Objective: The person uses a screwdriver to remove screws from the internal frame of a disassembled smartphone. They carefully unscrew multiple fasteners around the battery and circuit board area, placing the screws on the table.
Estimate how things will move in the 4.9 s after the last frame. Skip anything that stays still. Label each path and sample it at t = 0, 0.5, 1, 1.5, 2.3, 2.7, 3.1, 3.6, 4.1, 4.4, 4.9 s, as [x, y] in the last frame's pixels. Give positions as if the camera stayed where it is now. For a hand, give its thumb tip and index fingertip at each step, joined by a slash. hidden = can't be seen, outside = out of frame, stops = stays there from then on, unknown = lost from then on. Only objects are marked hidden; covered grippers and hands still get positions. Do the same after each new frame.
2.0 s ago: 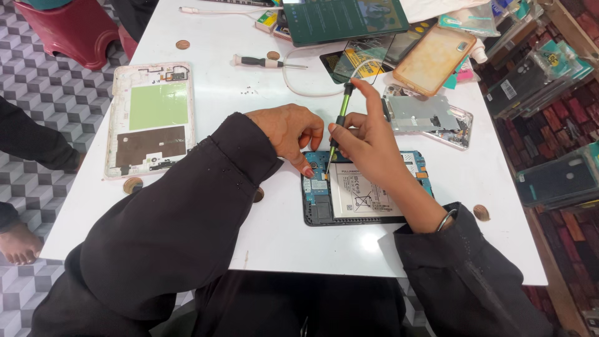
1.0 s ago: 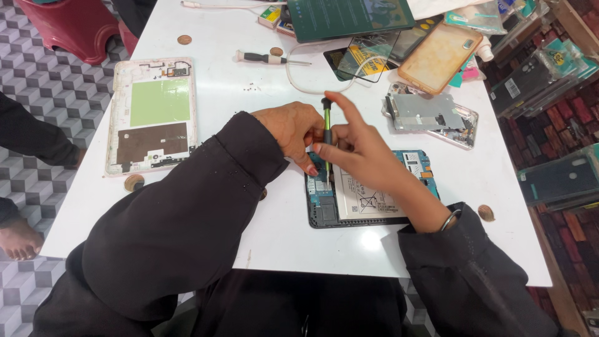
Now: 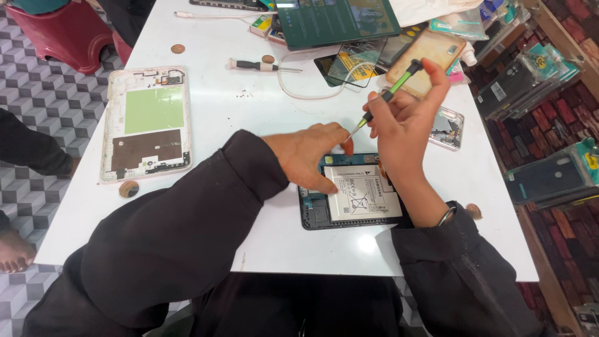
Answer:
green and black screwdriver: [385, 99] [414, 99] [434, 119] [414, 137] [446, 126] [436, 125] [418, 131] [412, 131] [417, 129] [413, 130] [416, 121]
left hand: [334, 195]/[348, 156] [350, 233]/[366, 155] [338, 229]/[353, 149] [346, 228]/[360, 152] [346, 228]/[364, 150] [347, 229]/[356, 146] [349, 229]/[356, 150] [347, 228]/[359, 151] [346, 228]/[359, 151] [346, 228]/[360, 152] [348, 208]/[363, 140]
right hand: [374, 98]/[423, 60] [405, 87]/[453, 63] [419, 119]/[467, 89] [407, 131]/[443, 115] [448, 111]/[478, 101] [426, 117]/[461, 81] [410, 126]/[434, 87] [404, 127]/[413, 93] [410, 127]/[424, 96] [406, 128]/[413, 104] [411, 108]/[442, 105]

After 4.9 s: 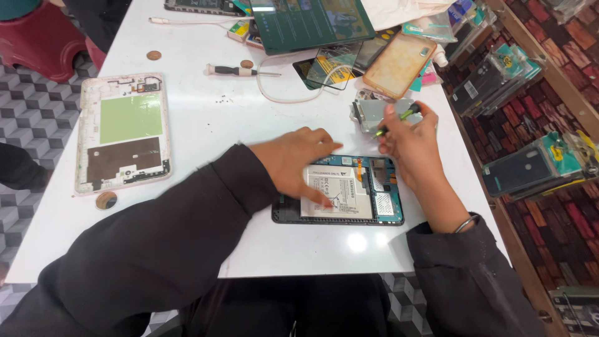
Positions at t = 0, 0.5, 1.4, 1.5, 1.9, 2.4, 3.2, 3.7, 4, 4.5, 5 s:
green and black screwdriver: [394, 123] [324, 123] [297, 136] [297, 137] [286, 151] [283, 155] [273, 160] [280, 144] stops
left hand: [331, 209]/[344, 143] [276, 165]/[268, 155] [274, 167]/[268, 155] [273, 167]/[269, 155] [265, 161]/[278, 152] [263, 160]/[270, 156] [262, 160]/[267, 152] stops
right hand: [389, 110]/[418, 106] [308, 144]/[355, 80] [286, 161]/[314, 93] [285, 162]/[314, 92] [283, 173]/[295, 115] [280, 174]/[285, 123] [273, 170]/[268, 134] [280, 154]/[282, 105] [268, 169]/[281, 116] [270, 166]/[280, 115] [274, 162]/[282, 111]

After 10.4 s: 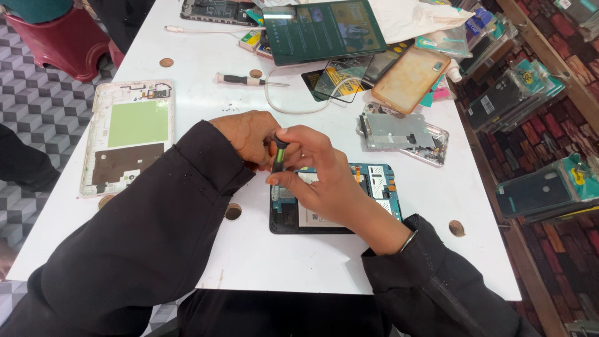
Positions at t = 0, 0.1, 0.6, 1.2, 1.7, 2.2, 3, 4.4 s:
right hand: [271, 176]/[282, 129] [270, 180]/[285, 130] [275, 169]/[295, 120] [282, 172]/[294, 128] [279, 174]/[277, 139] [286, 165]/[293, 126] [276, 167]/[294, 122] [267, 177]/[290, 127]

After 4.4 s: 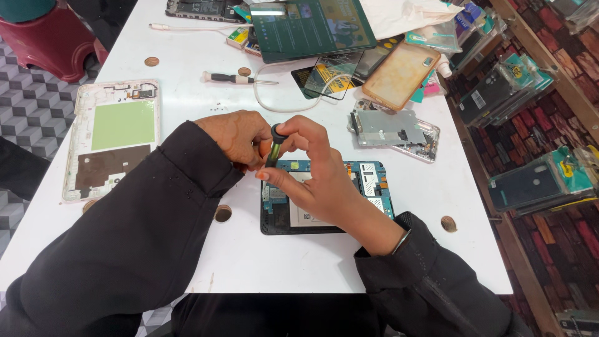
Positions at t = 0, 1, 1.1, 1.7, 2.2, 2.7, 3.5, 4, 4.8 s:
right hand: [261, 176]/[283, 126] [271, 168]/[281, 131] stops

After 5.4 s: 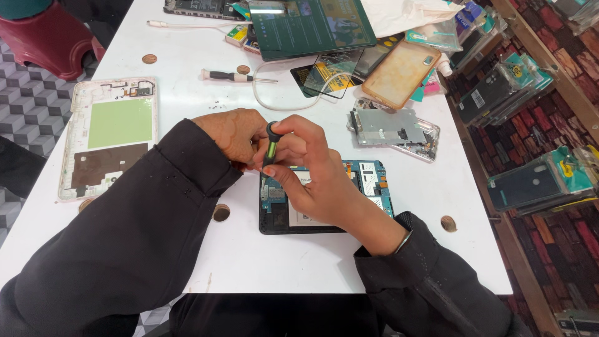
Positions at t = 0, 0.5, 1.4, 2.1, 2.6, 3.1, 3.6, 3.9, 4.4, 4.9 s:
green and black screwdriver: [270, 156] [268, 160] [271, 159] [270, 155] [272, 151] [281, 146] [277, 147] stops
left hand: [252, 165]/[252, 163] [251, 167]/[256, 162] [252, 167]/[256, 163] [260, 164]/[261, 158] [261, 162]/[252, 156] [244, 133]/[239, 120] [203, 98]/[202, 90] [213, 114]/[210, 100] [207, 107]/[214, 105] [202, 107]/[214, 105]
right hand: [269, 168]/[280, 128] [259, 178]/[274, 130] [261, 174]/[278, 127] [268, 170]/[276, 124] [275, 161]/[279, 117] [284, 159]/[291, 110] [271, 163]/[284, 112] stops

